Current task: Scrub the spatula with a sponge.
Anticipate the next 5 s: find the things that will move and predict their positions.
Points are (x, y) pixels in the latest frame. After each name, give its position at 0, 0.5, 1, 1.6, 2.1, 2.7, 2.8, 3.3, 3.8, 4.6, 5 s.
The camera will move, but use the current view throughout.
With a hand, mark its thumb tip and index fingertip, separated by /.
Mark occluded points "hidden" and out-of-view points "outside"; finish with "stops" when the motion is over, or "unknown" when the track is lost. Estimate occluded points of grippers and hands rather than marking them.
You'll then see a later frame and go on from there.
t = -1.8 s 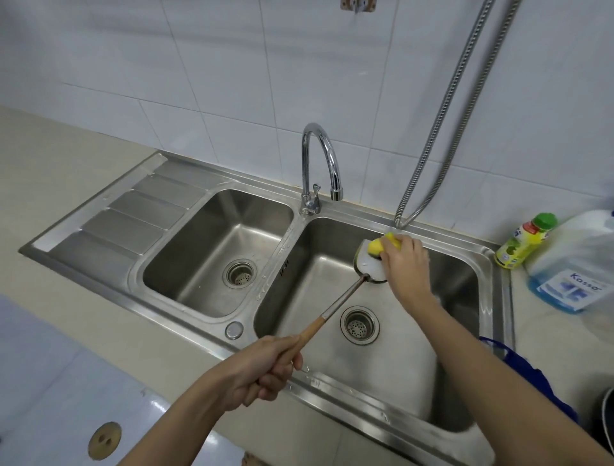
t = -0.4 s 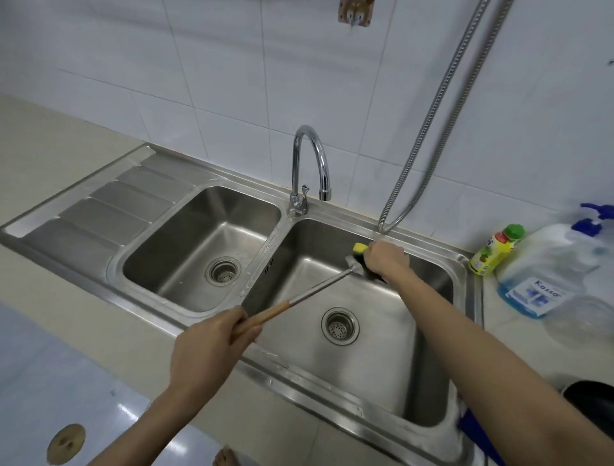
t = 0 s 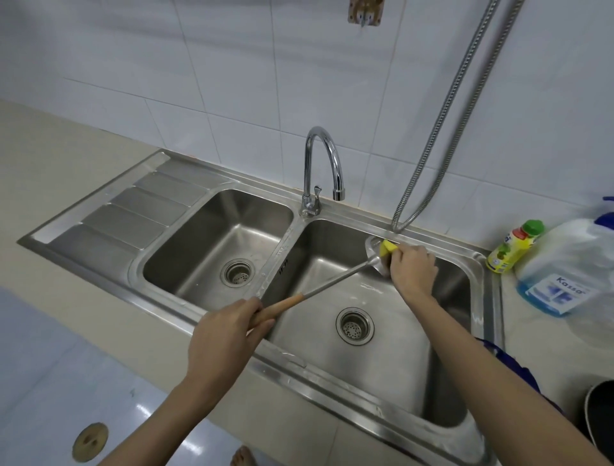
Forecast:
metal spatula with wooden handle: (317, 289) (325, 292) (322, 296) (334, 291) (345, 305) (330, 305) (330, 306) (324, 298) (348, 305) (344, 296) (356, 297)
yellow sponge: (388, 249) (342, 264) (371, 252) (370, 252) (394, 238) (364, 273) (374, 273) (373, 257) (385, 254) (397, 252) (400, 241)
left hand: (273, 321)/(259, 325) (288, 318)/(269, 320) (285, 315)/(272, 343) (296, 310)/(295, 341) (305, 317)/(298, 350) (293, 318)/(276, 316) (290, 328)/(274, 324) (294, 309)/(276, 331) (306, 312)/(307, 343) (309, 309)/(308, 336) (329, 305)/(318, 336)
right hand: (402, 248)/(398, 250) (352, 259)/(347, 260) (377, 263)/(373, 248) (375, 265)/(375, 248) (398, 250)/(399, 238) (380, 273)/(374, 266) (383, 273)/(383, 271) (375, 262)/(375, 252) (388, 268)/(389, 253) (402, 260)/(403, 252) (406, 252)/(406, 241)

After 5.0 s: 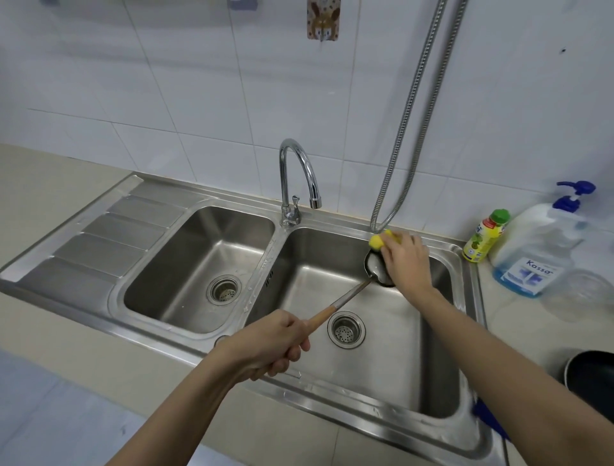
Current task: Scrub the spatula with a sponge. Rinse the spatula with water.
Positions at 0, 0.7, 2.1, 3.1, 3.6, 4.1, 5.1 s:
metal spatula with wooden handle: (342, 301) (322, 286) (339, 283) (279, 285) (287, 286) (291, 293) (311, 293)
yellow sponge: (381, 241) (366, 251) (509, 328) stops
left hand: (316, 313)/(308, 344) (286, 312)/(274, 314) (312, 304)/(315, 320) (258, 311)/(261, 326) (269, 311)/(269, 327) (272, 332)/(269, 332) (287, 326)/(303, 338)
right hand: (387, 251)/(385, 241) (375, 251)/(372, 253) (473, 289)/(481, 287) (296, 214)/(304, 219) (340, 252)/(342, 255) (329, 276)/(328, 279) (323, 270)/(334, 254)

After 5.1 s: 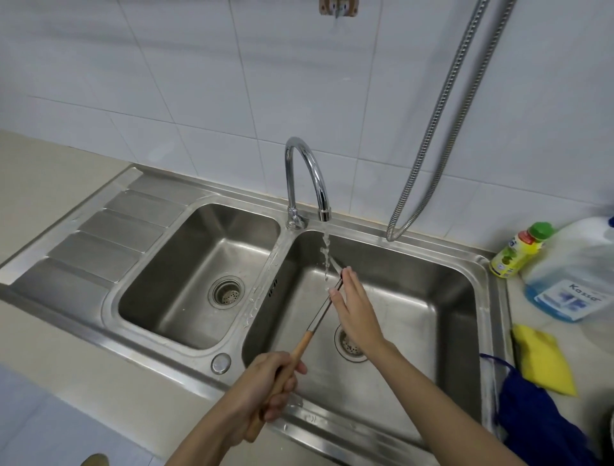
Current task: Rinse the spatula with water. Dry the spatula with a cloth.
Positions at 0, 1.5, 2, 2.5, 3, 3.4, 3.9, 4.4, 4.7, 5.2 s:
metal spatula with wooden handle: (317, 320) (277, 331) (335, 344) (359, 371) (366, 372) (381, 380) (374, 353) (368, 348) (358, 346) (343, 337)
dark blue cloth: (540, 423) hidden (557, 448) (534, 437) (523, 414) (457, 353) (433, 282) (403, 298) (427, 288) (401, 282)
left hand: (289, 359)/(306, 373) (251, 356)/(245, 356) (306, 348)/(295, 354) (311, 386)/(310, 399) (323, 388)/(319, 404) (344, 390)/(335, 402) (336, 369)/(322, 383) (328, 368)/(324, 381) (320, 367)/(313, 377) (306, 360)/(301, 378)
right hand: (331, 288)/(344, 267) (331, 222)/(326, 220) (494, 413)/(523, 394) (506, 465)/(541, 430) (508, 434)/(538, 413) (452, 369)/(462, 333) (434, 297)/(441, 278) (410, 321)/(411, 301) (433, 312)/(435, 293) (415, 303)/(411, 284)

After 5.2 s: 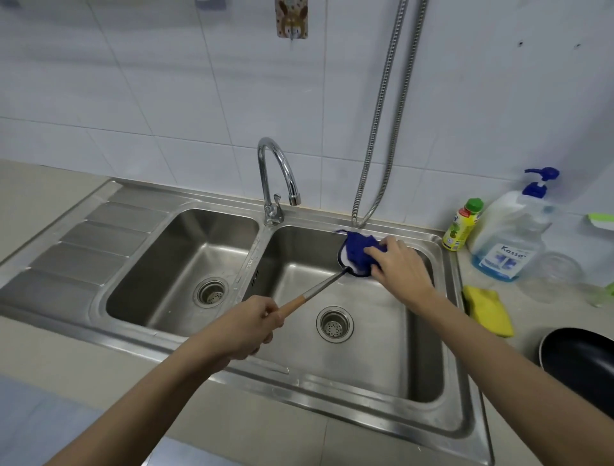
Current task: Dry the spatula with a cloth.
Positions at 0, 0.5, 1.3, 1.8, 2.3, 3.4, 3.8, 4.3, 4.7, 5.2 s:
metal spatula with wooden handle: (314, 290) (306, 292) (319, 291) (306, 275) (299, 289) (311, 284) (312, 271) (309, 278) (307, 274) (310, 282)
dark blue cloth: (362, 251) (346, 266) (355, 255) (375, 285) (390, 269) (322, 266) (344, 242) (369, 241) (368, 245) (378, 246)
left hand: (284, 312)/(280, 327) (275, 313)/(272, 329) (291, 305)/(285, 319) (272, 307)/(268, 307) (270, 308)/(260, 313) (293, 296)/(281, 320) (282, 290)/(280, 302) (277, 291)/(272, 298) (274, 286)/(268, 293) (273, 295)/(267, 300)
right hand: (376, 269)/(371, 254) (364, 290)/(353, 272) (375, 279)/(362, 262) (373, 286)/(369, 273) (388, 254)/(384, 257) (321, 284)/(325, 265) (347, 249)/(353, 241) (370, 239)/(371, 233) (362, 229)/(361, 233) (376, 232)/(376, 237)

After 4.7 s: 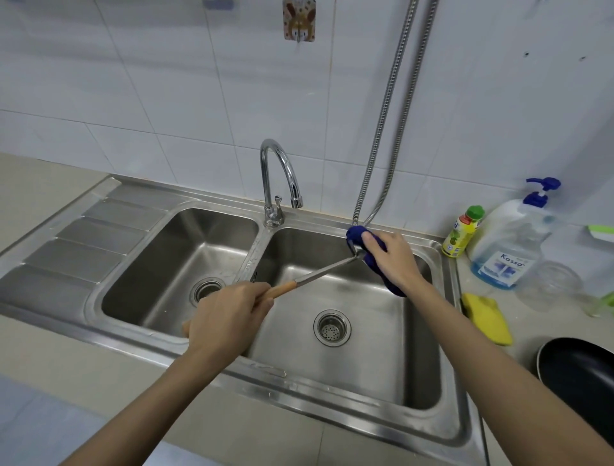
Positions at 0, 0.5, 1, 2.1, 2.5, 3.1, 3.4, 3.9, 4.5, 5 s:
metal spatula with wooden handle: (308, 279) (312, 287) (311, 275) (325, 285) (320, 290) (324, 296) (324, 292) (321, 300) (323, 281) (328, 277)
dark blue cloth: (369, 250) (380, 252) (360, 248) (352, 259) (345, 275) (351, 249) (354, 246) (373, 243) (397, 234) (385, 233)
left hand: (275, 290)/(268, 297) (274, 299)/(268, 304) (280, 283)/(274, 290) (296, 292)/(291, 293) (294, 307)/(295, 319) (291, 315)/(304, 338) (292, 307)/(299, 334) (289, 312)/(292, 341) (291, 296)/(294, 322) (298, 292)/(298, 317)
right hand: (364, 234)/(362, 238) (378, 237)/(377, 242) (361, 242)/(363, 239) (344, 260)/(351, 257) (341, 272)/(347, 266) (343, 267)/(343, 246) (360, 265)/(352, 248) (376, 247)/(375, 236) (402, 240)/(401, 226) (389, 251)/(384, 236)

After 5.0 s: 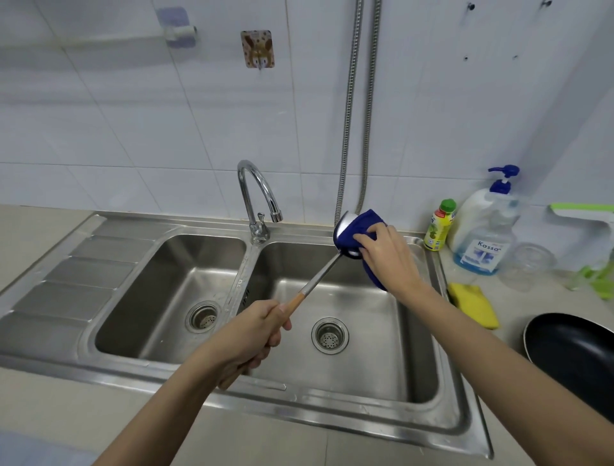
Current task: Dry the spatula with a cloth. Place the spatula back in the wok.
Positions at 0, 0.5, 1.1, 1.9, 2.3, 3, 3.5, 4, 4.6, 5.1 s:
metal spatula with wooden handle: (312, 283) (320, 275) (386, 288) (586, 442) outside hidden hidden hidden hidden outside
dark blue cloth: (363, 235) (440, 332) (501, 380) (501, 380) (501, 380) hidden hidden hidden hidden hidden
left hand: (284, 302)/(287, 326) (295, 299)/(305, 316) (354, 310)/(358, 328) (497, 420)/(486, 424) outside unknown
right hand: (370, 252)/(364, 238) (451, 342)/(448, 327) (432, 279)/(420, 287) outside unknown

